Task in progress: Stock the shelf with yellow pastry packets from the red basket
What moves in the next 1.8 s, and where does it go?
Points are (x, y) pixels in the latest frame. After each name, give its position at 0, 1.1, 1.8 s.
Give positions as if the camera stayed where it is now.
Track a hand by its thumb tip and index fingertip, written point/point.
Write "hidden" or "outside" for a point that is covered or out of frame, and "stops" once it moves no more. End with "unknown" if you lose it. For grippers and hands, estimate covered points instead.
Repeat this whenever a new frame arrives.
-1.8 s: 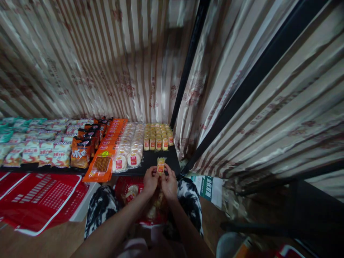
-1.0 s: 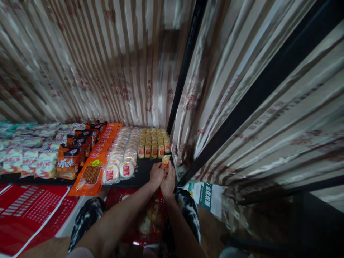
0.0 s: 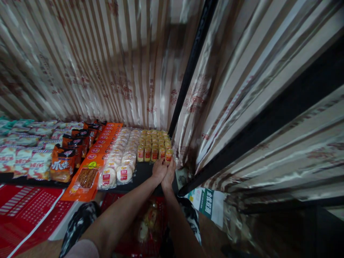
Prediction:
left hand: (165, 163)/(166, 159) (164, 163)/(165, 158) (160, 174)/(164, 173)
right hand: (167, 166)/(170, 156) (167, 165)/(168, 157) (163, 172)/(163, 162)

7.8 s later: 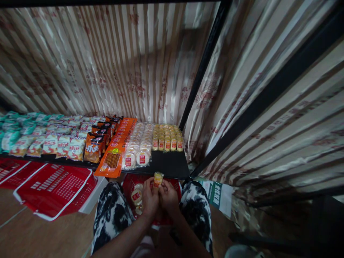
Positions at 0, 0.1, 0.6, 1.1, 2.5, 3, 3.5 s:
yellow pastry packet: (158, 178) (159, 176) (160, 165) (158, 155) (155, 148) stops
left hand: (154, 187)/(155, 180) (155, 185)/(156, 176) (157, 175)/(157, 164) (157, 163)/(157, 158) (162, 152)/(162, 149) (164, 151)/(162, 147) (164, 150)/(162, 147)
right hand: (160, 186)/(158, 181) (162, 182)/(160, 178) (163, 169)/(162, 165) (160, 158)/(160, 155) (159, 155)/(157, 147) (150, 158)/(148, 151) (156, 158)/(154, 151)

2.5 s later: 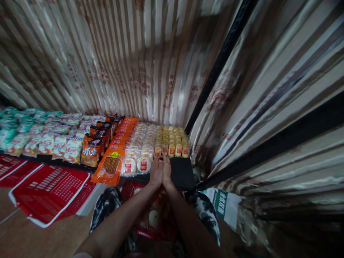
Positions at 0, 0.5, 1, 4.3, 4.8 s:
right hand: (161, 162)/(160, 152) (152, 164)/(150, 155) (158, 164)/(156, 156) unknown

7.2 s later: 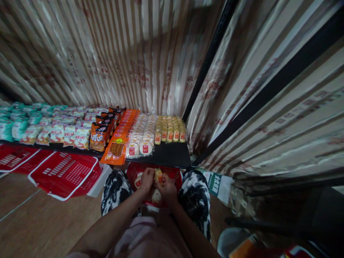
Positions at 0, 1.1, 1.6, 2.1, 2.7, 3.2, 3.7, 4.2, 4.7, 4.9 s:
yellow pastry packet: (158, 175) (165, 157) (166, 152) (166, 147) (166, 141) (165, 138) stops
left hand: (153, 171)/(154, 172) (160, 164)/(163, 161) (162, 159)/(164, 157) (162, 154)/(165, 151) (163, 149)/(166, 147) (164, 146)/(166, 144) stops
right hand: (158, 180)/(161, 179) (164, 162)/(166, 161) (168, 157)/(167, 154) (167, 154)/(167, 148) (168, 149)/(168, 142) (168, 145)/(168, 139) stops

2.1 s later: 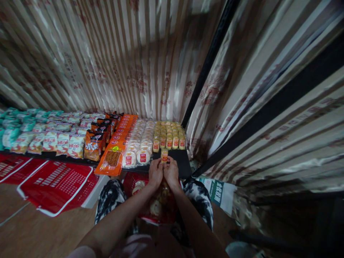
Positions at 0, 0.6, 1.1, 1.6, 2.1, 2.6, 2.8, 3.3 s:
yellow pastry packet: (164, 156) (164, 149) (164, 146) stops
left hand: (160, 164)/(163, 160) (161, 158)/(165, 156) (162, 155)/(165, 152) stops
right hand: (166, 163)/(166, 157) (166, 157)/(166, 150) (167, 154)/(166, 146) (166, 154)/(165, 145) (166, 155)/(167, 145) (166, 154)/(166, 145) (166, 155)/(165, 146) (166, 157)/(164, 150)

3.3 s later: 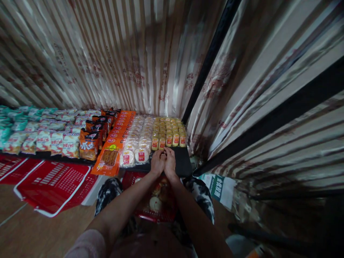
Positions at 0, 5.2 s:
left hand: (162, 155)/(165, 151) (147, 191)/(147, 190)
right hand: (165, 156)/(163, 148) (148, 199)/(150, 196)

